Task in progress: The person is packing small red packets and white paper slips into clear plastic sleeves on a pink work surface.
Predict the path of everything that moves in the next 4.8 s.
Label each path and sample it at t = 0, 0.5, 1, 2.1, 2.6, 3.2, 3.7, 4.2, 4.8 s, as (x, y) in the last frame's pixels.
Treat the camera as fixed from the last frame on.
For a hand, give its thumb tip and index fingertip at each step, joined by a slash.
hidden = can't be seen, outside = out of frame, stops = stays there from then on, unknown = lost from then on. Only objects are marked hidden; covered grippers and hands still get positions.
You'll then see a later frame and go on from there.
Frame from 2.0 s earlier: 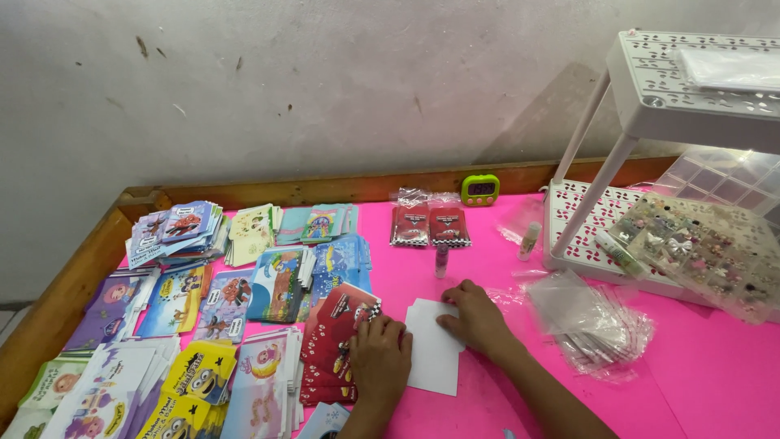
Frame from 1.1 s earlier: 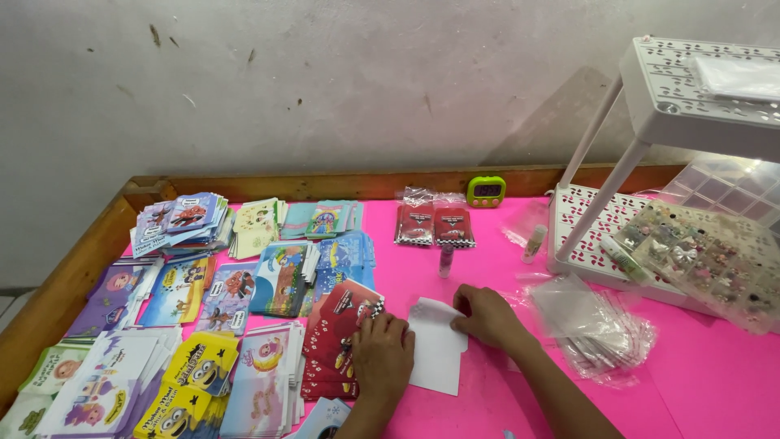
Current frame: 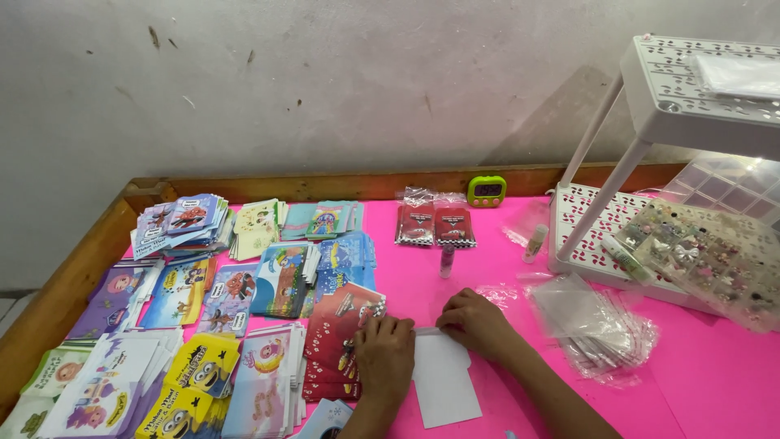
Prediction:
red Cars-print paper envelope with white inside: (444, 376) (444, 374) (442, 377) (447, 377) (447, 375) (446, 375) (445, 373) (431, 350) (431, 353)
left hand: (410, 333)/(410, 324) (411, 336)/(412, 332) (409, 337)/(414, 331) (412, 341)/(412, 338) (450, 356)/(427, 327) (437, 352)/(405, 330) (436, 352)/(408, 330) (422, 338)/(406, 329) (419, 339)/(408, 325)
right hand: (447, 329)/(440, 325) (474, 314)/(459, 301) (450, 333)/(444, 328) (449, 343)/(440, 327) (450, 350)/(438, 328) (451, 341)/(446, 329) (443, 344)/(434, 325) (450, 340)/(457, 335) (454, 336)/(440, 316)

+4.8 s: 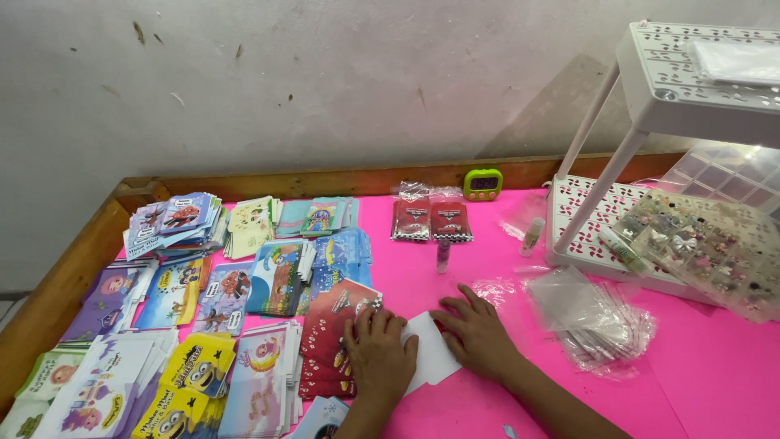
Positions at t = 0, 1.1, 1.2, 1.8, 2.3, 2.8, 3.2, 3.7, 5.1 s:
red Cars-print paper envelope with white inside: (425, 351) (426, 357) (426, 358) (427, 363) (429, 365) (429, 365) (431, 366) (434, 366) (429, 360)
left hand: (412, 337)/(402, 323) (409, 335)/(406, 331) (409, 332)/(406, 330) (411, 336)/(412, 331) (413, 342)/(415, 340) (412, 342)/(414, 341) (413, 348)/(408, 344) (419, 355)/(416, 332) (410, 349)/(405, 345)
right hand: (448, 334)/(434, 313) (448, 330)/(442, 322) (446, 330)/(439, 313) (442, 334)/(434, 326) (445, 336)/(442, 332) (446, 338)/(438, 331) (443, 339)/(438, 332) (446, 343)/(440, 333) (435, 363)/(437, 336)

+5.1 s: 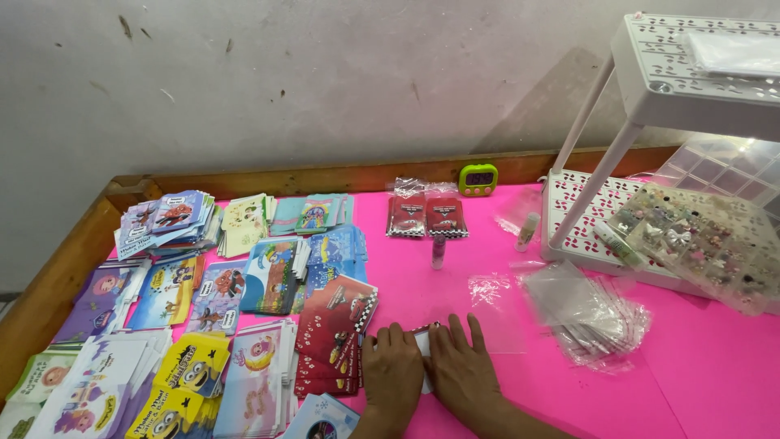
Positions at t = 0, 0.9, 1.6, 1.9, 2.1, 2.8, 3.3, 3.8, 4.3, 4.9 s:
red Cars-print paper envelope with white inside: (425, 357) (419, 356) (425, 346) stops
left hand: (406, 347)/(401, 343) (394, 320)/(384, 329) (397, 331)/(406, 334) (395, 339)/(410, 334) (403, 343)/(409, 332) (410, 333)/(406, 328) (412, 333)/(408, 319) (413, 333)/(409, 314) (415, 331)/(414, 324) (416, 336)/(423, 322)
right hand: (431, 361)/(433, 333) (450, 351)/(431, 318) (434, 353)/(413, 335) (439, 353)/(417, 337) (440, 352)/(417, 337) (455, 321)/(437, 304) (445, 339)/(432, 310) (450, 321)/(447, 307) (443, 336)/(442, 318) (444, 333)/(440, 317)

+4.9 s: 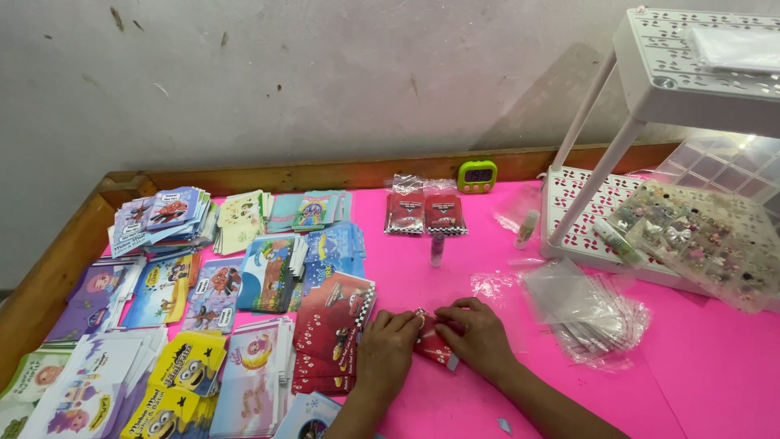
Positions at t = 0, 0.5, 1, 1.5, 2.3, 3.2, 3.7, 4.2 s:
left hand: (415, 332)/(422, 317) (420, 328)/(418, 315) (423, 333)/(425, 319) (422, 330)/(426, 321) (422, 333)/(425, 326) (440, 366)/(428, 325) (444, 358)/(425, 319) (442, 355)/(424, 317)
right hand: (443, 329)/(439, 313) (442, 327)/(437, 312) (442, 329)/(437, 318) (443, 331)/(436, 319) (453, 345)/(435, 312) (460, 336)/(441, 310) (459, 346)/(440, 311) (459, 338)/(442, 315)

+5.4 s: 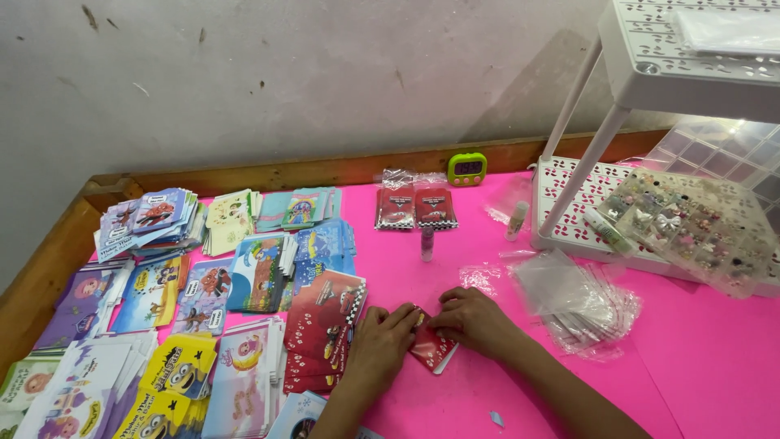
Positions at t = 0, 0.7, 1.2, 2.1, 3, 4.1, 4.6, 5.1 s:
left hand: (413, 336)/(419, 312) (392, 331)/(390, 334) (390, 330)/(388, 335) (389, 335)/(383, 334) (415, 357)/(403, 306) (382, 338)/(385, 303) (386, 334)/(383, 337) (396, 340)/(409, 315)

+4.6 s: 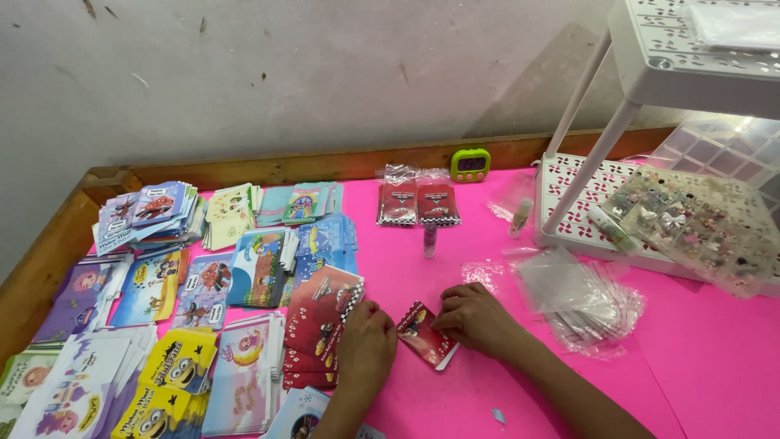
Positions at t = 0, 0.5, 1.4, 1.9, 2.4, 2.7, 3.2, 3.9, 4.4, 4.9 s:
red Cars-print paper envelope with white inside: (428, 337) (430, 338) (431, 338) (430, 336) (429, 336) (429, 335) (430, 330) (437, 316) (443, 305) (442, 290)
left hand: (390, 327)/(387, 330) (400, 334)/(413, 309) (405, 333)/(413, 302) (409, 337)/(415, 302) (407, 333)/(415, 302) (405, 329)/(409, 296) (412, 317)/(404, 316) (419, 318)/(422, 316) (432, 333)/(434, 330) (425, 327)/(429, 326)
right hand: (447, 335)/(438, 328) (447, 335)/(438, 328) (448, 335)/(438, 327) (426, 348)/(439, 331) (437, 370)/(435, 327) (437, 370)/(437, 328) (436, 369)/(433, 318) (461, 315)/(445, 326) (463, 294)/(449, 312) (462, 304)/(451, 303)

